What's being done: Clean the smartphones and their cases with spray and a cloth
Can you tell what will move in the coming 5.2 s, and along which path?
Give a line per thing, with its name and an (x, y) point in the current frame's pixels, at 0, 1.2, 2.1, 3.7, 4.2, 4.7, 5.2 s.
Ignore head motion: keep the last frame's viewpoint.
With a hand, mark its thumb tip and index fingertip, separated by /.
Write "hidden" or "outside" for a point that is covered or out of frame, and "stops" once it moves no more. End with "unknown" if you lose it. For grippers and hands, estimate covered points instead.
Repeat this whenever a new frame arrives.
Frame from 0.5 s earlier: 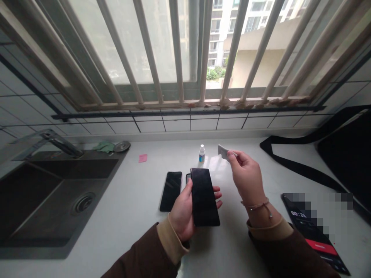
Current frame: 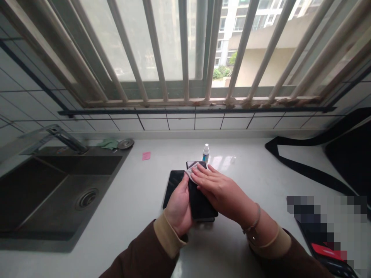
smartphone with silver back: (201, 195) (199, 191) (182, 178) (199, 188) (196, 186) (179, 178) (200, 193)
small gray cleaning cloth: (194, 170) (198, 168) (189, 177) (208, 164) (199, 168) (180, 199) (215, 167)
left hand: (189, 172)/(203, 166) (191, 174)/(200, 165) (175, 170)/(191, 167) (191, 175)/(211, 179) (187, 173)/(203, 170) (169, 169)/(189, 172) (191, 176)/(214, 197)
right hand: (201, 186)/(187, 176) (193, 189)/(194, 165) (191, 195)/(186, 178) (209, 173)/(203, 159) (205, 180)/(195, 170) (194, 203)/(180, 203) (220, 165)/(214, 163)

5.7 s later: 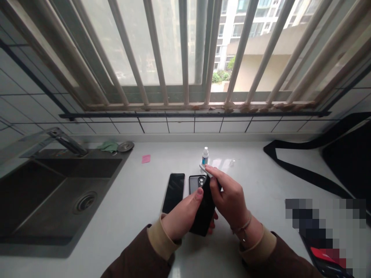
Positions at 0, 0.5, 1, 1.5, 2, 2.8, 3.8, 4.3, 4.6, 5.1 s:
smartphone with silver back: (205, 206) (198, 191) (178, 182) (162, 185) (161, 183) (194, 208) (188, 209) (173, 190) (175, 191) (179, 193)
small gray cleaning cloth: (206, 171) (209, 171) (196, 187) (194, 192) (185, 211) (214, 170) (193, 178) (170, 216) (179, 191) (182, 191)
left hand: (201, 186)/(213, 203) (194, 179)/(201, 178) (163, 172)/(181, 168) (151, 176)/(163, 173) (147, 175)/(160, 174) (191, 178)/(210, 199) (193, 178)/(198, 192) (176, 173)/(180, 177) unknown
right hand: (214, 180)/(205, 168) (212, 176)/(207, 166) (200, 184)/(192, 184) (194, 185)/(187, 185) (192, 194)/(187, 198) (218, 178)/(214, 165) (205, 193)/(191, 182) (185, 239)/(170, 234) (193, 212)/(175, 204) (192, 205)/(177, 199)

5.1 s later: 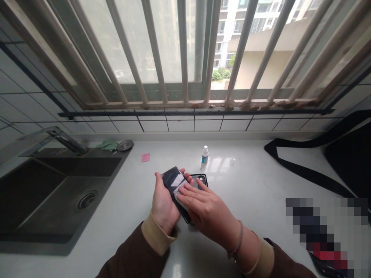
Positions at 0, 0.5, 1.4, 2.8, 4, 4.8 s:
smartphone with silver back: (179, 192) (169, 186) (176, 188) (181, 189) (192, 206) (181, 192)
small gray cleaning cloth: (181, 190) (187, 186) (187, 194) (182, 187) (196, 176) (187, 184)
left hand: (160, 173)/(182, 171) (140, 176)/(164, 168) (146, 169)/(166, 169) (167, 172)/(192, 175) (190, 182)/(195, 172) (176, 170)/(195, 172)
right hand: (191, 204)/(176, 198) (197, 196)/(182, 184) (191, 202)/(183, 189) (174, 233)/(174, 191) (192, 196)/(194, 170) (183, 207)/(181, 186)

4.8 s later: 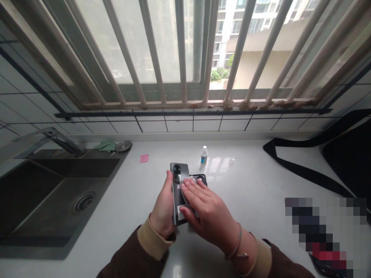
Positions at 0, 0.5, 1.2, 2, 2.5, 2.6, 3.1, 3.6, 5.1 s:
smartphone with silver back: (180, 194) (183, 192) (176, 188) (162, 179) (169, 183) (171, 184) (179, 193) (191, 195) (218, 201)
black phone case: (199, 181) (199, 181) (199, 181) (199, 181) (199, 181) (199, 181) (199, 181) (199, 181) (199, 202)
small gray cleaning cloth: (186, 185) (181, 185) (182, 187) (180, 202) (202, 191) (213, 178) (220, 175) (225, 177) hidden
left hand: (175, 171)/(194, 173) (171, 173)/(192, 177) (165, 171)/(188, 172) (151, 171)/(161, 169) (155, 169)/(169, 167) (162, 168)/(172, 168) (182, 173)/(185, 176) (195, 183)/(195, 176) (192, 201)/(191, 207)
right hand: (182, 209)/(180, 187) (174, 228)/(173, 191) (188, 203)/(178, 191) (187, 207)/(176, 197) (211, 179)/(201, 182) (220, 167)/(213, 168) (224, 167)/(225, 164) (203, 179)/(189, 175) (224, 161)/(218, 172)

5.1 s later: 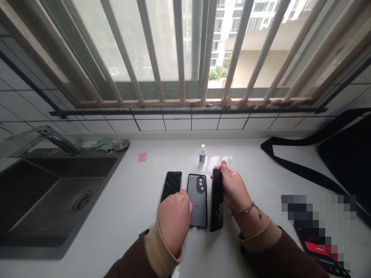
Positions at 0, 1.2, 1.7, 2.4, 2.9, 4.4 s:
smartphone with silver back: (216, 199) (212, 195) (211, 192) (210, 190) (211, 191) (186, 175)
black phone case: (197, 200) (205, 194) (208, 192) (210, 191) (211, 192) (186, 176)
left hand: (190, 199)/(189, 206) (208, 196)/(210, 196) (204, 189)/(208, 191) (206, 189)/(207, 190) (208, 193)/(209, 193) (161, 168)/(170, 169)
right hand: (222, 160)/(216, 170) (226, 164)/(217, 169) (221, 163)/(214, 164) (227, 159)/(209, 170) (227, 160)/(216, 178) (208, 168)/(204, 191)

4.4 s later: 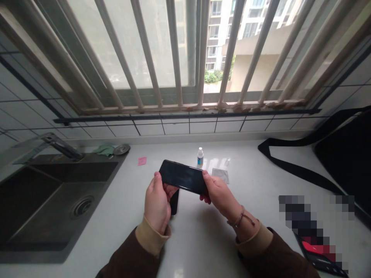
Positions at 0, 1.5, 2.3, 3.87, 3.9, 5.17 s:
smartphone with silver back: (183, 177) (205, 195) (205, 196) (209, 199) stops
black phone case: (183, 178) (205, 195) (205, 197) (209, 199) stops
black smartphone in pale-edged case: (173, 201) (173, 188) (174, 190) (184, 190) (181, 188) (174, 188)
left hand: (159, 171)/(168, 172) (179, 178)/(171, 171) (180, 188)/(170, 175) (173, 173)/(180, 174) (170, 172)/(177, 173) (154, 175)/(176, 171)
right hand: (204, 170)/(201, 192) (197, 193)/(205, 186) (194, 195)/(204, 187) (203, 176)/(191, 188) (201, 177)/(190, 192) (175, 217)/(183, 214)

